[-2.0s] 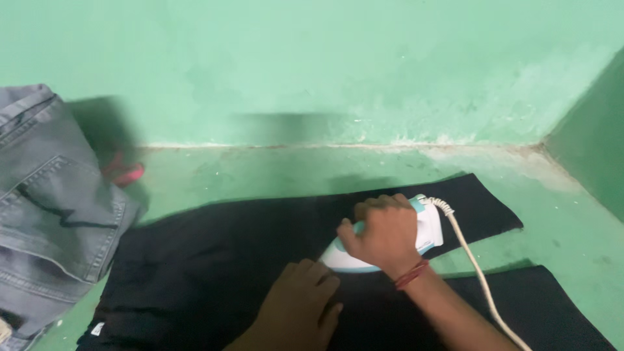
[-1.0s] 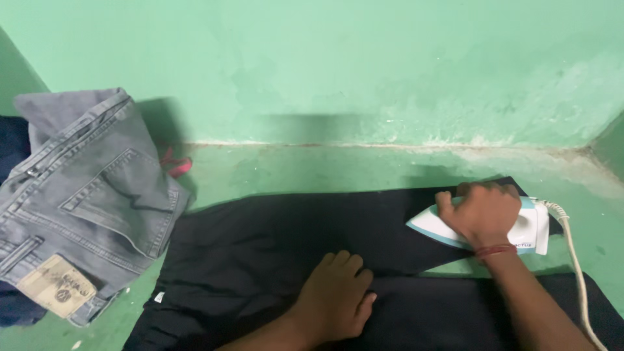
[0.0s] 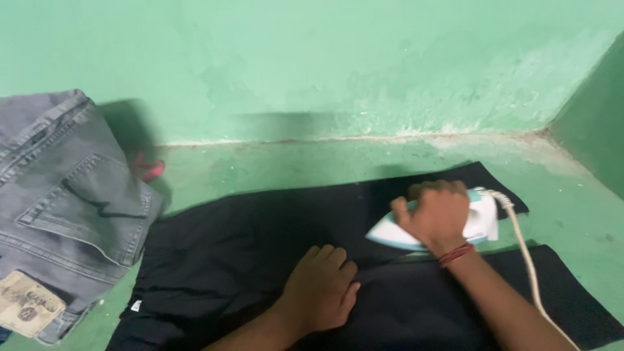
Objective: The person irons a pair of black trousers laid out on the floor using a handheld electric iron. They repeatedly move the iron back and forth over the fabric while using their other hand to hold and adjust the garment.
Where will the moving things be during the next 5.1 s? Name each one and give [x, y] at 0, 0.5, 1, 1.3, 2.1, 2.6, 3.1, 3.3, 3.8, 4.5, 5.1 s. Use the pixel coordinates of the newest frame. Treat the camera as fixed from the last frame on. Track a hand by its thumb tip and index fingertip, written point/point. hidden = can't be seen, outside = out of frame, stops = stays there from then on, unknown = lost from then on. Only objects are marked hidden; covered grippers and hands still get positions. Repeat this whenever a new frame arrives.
white and teal electric iron: [439, 221] [402, 195] [400, 225] [387, 197] [377, 203] [394, 194] [393, 210] [425, 191] [370, 214] [467, 196] [388, 220]
left hand: [356, 290]/[348, 281] [359, 293]/[348, 285] [359, 293]/[353, 283] [360, 296]/[353, 284] [357, 298]/[350, 286] [355, 299]/[348, 289] [353, 298]/[348, 288] [353, 299]/[347, 289] [353, 296]/[348, 287] [366, 275]/[343, 273] [364, 280]/[344, 277]
right hand: [401, 199]/[412, 199] [368, 170]/[383, 176] [360, 205]/[375, 209] [350, 168]/[365, 180] [333, 179]/[356, 187] [351, 173]/[375, 182] [347, 196]/[375, 201] [382, 162]/[406, 180] [317, 204]/[346, 201] [424, 177]/[449, 180] [336, 216]/[364, 201]

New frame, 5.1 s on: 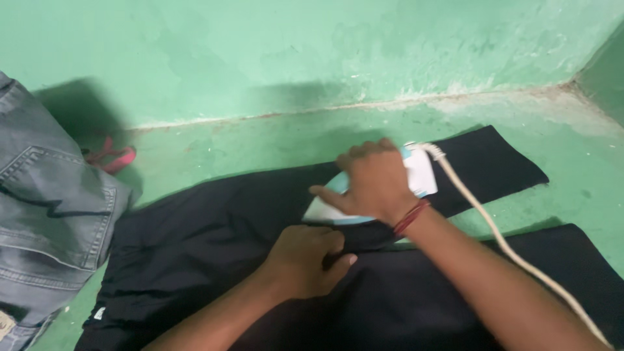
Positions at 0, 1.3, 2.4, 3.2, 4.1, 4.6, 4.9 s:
white and teal electric iron: [375, 189] [438, 154] [447, 166] [455, 174] [461, 178] [409, 186] [393, 184]
left hand: [353, 259]/[329, 258] [349, 260]/[326, 258] [348, 255]/[325, 256] [345, 263]/[324, 264] [335, 235]/[313, 189] [340, 243]/[304, 191] [345, 243]/[305, 189]
right hand: [316, 191]/[348, 171] [387, 140]/[415, 137] [398, 159]/[419, 149] [408, 172]/[430, 161] [414, 179]/[442, 152] [379, 189]/[364, 146] [360, 180]/[350, 140]

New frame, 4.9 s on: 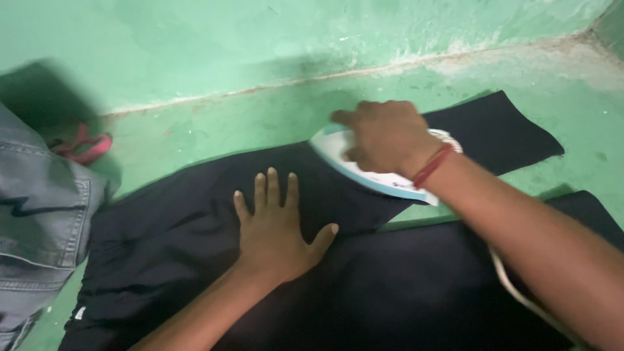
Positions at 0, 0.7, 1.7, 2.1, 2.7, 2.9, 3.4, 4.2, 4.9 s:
white and teal electric iron: [383, 163] [530, 130] [371, 171] [330, 160] [318, 190] [377, 168] [452, 139] [395, 156] [346, 198]
black trousers: [300, 242] [300, 242] [300, 253] [300, 251] [284, 268] [279, 274] stops
left hand: [332, 229]/[288, 172] [333, 237]/[289, 171] [348, 257]/[321, 251] [380, 299]/[356, 284] [395, 337]/[363, 285] [395, 342]/[369, 286] outside/[378, 271] [399, 334]/[382, 275] outside/[376, 259]
right hand: [347, 160]/[335, 116] [495, 118]/[502, 76] [322, 171]/[346, 156] [270, 148]/[299, 144] [263, 199]/[294, 185] [323, 163]/[344, 160] [399, 122]/[422, 118] [342, 155]/[358, 141] [288, 206]/[308, 195]

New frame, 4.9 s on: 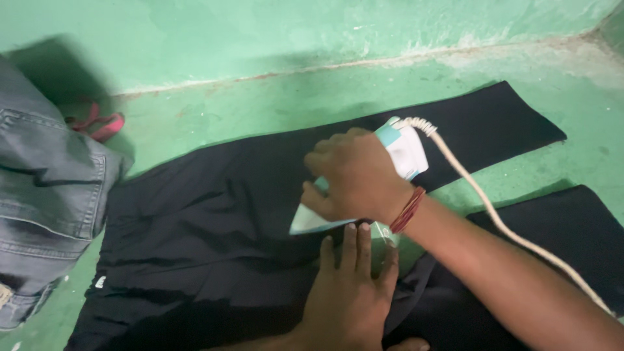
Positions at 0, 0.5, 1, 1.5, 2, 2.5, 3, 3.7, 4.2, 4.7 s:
white and teal electric iron: [363, 181] [423, 139] [364, 176] [408, 144] [340, 162] [359, 159] [349, 152] [312, 185] [360, 140] [314, 173]
left hand: [426, 341]/[387, 243] [421, 344]/[381, 249] [422, 345]/[383, 250] [418, 323]/[389, 252] [397, 310]/[393, 288] [423, 317]/[445, 297] [417, 327]/[437, 310] [416, 328]/[440, 297] [416, 336]/[436, 316] [421, 293]/[441, 281]
right hand: [306, 186]/[326, 177] [369, 130]/[386, 123] [302, 174]/[324, 166] [344, 125]/[373, 131] [274, 144]/[294, 150] [289, 146]/[314, 148] [280, 144]/[304, 143] [236, 186]/[258, 185] [297, 118]/[317, 123] [242, 165]/[265, 167]

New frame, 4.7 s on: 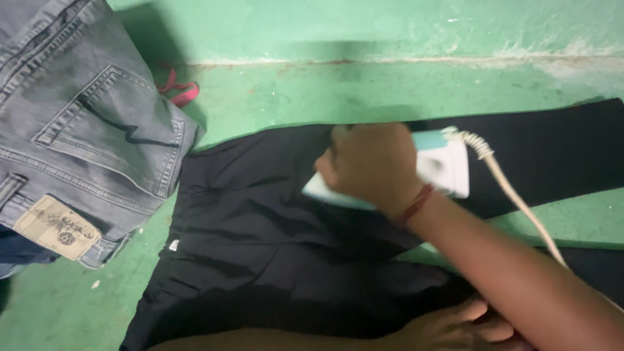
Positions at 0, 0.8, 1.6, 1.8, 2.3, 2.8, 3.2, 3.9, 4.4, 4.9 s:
white and teal electric iron: [392, 171] [390, 181] [385, 169] [374, 151] [375, 163] [382, 179] [488, 165] [377, 183] [377, 183] [447, 182]
black trousers: [359, 250] [359, 250] [359, 250] [359, 250] [359, 250] [359, 250] [359, 250] [359, 250] [372, 241] [383, 244]
left hand: [494, 318]/[525, 311] [487, 350]/[509, 325] [307, 216]/[285, 210] [276, 181]/[256, 144] [280, 215]/[254, 147] [262, 179]/[248, 146] [274, 190]/[249, 147] [277, 192]/[258, 144] [333, 185]/[325, 129] [376, 303]/[373, 244]
right hand: [330, 152]/[351, 157] [335, 200]/[349, 169] [330, 190]/[348, 154] [314, 142]/[339, 124] [317, 176]/[336, 149] [319, 209]/[349, 182] [407, 154]/[441, 149] [523, 94]/[570, 76] [591, 154]/outside [398, 195]/[405, 153]

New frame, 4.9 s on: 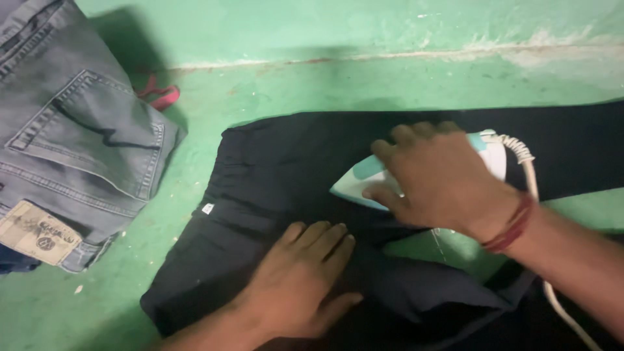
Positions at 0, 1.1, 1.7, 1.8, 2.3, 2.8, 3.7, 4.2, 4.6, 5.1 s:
white and teal electric iron: [424, 175] [320, 185] [364, 192] [342, 191] [362, 196] [347, 190] [352, 143] [342, 136] [352, 137] [308, 148]
black trousers: [361, 242] [351, 253] [351, 253] [351, 253] [351, 249] [344, 249] [352, 247] stops
left hand: [354, 301]/[349, 242] [346, 314]/[334, 288] [256, 237]/[242, 215] [231, 217]/[203, 207] [206, 220]/[204, 216] [211, 224]/[195, 203] [252, 136]/[240, 126] [246, 127]/[234, 133] [237, 121]/[219, 133] [228, 117]/[219, 126]
right hand: [371, 191]/[377, 149] [257, 206]/[273, 176] [297, 203]/[316, 174] [275, 200]/[295, 176] [301, 203]/[319, 184] [289, 207]/[298, 184] [285, 150]/[314, 133] [275, 156]/[305, 136] [286, 142]/[315, 125] [250, 149]/[266, 134]

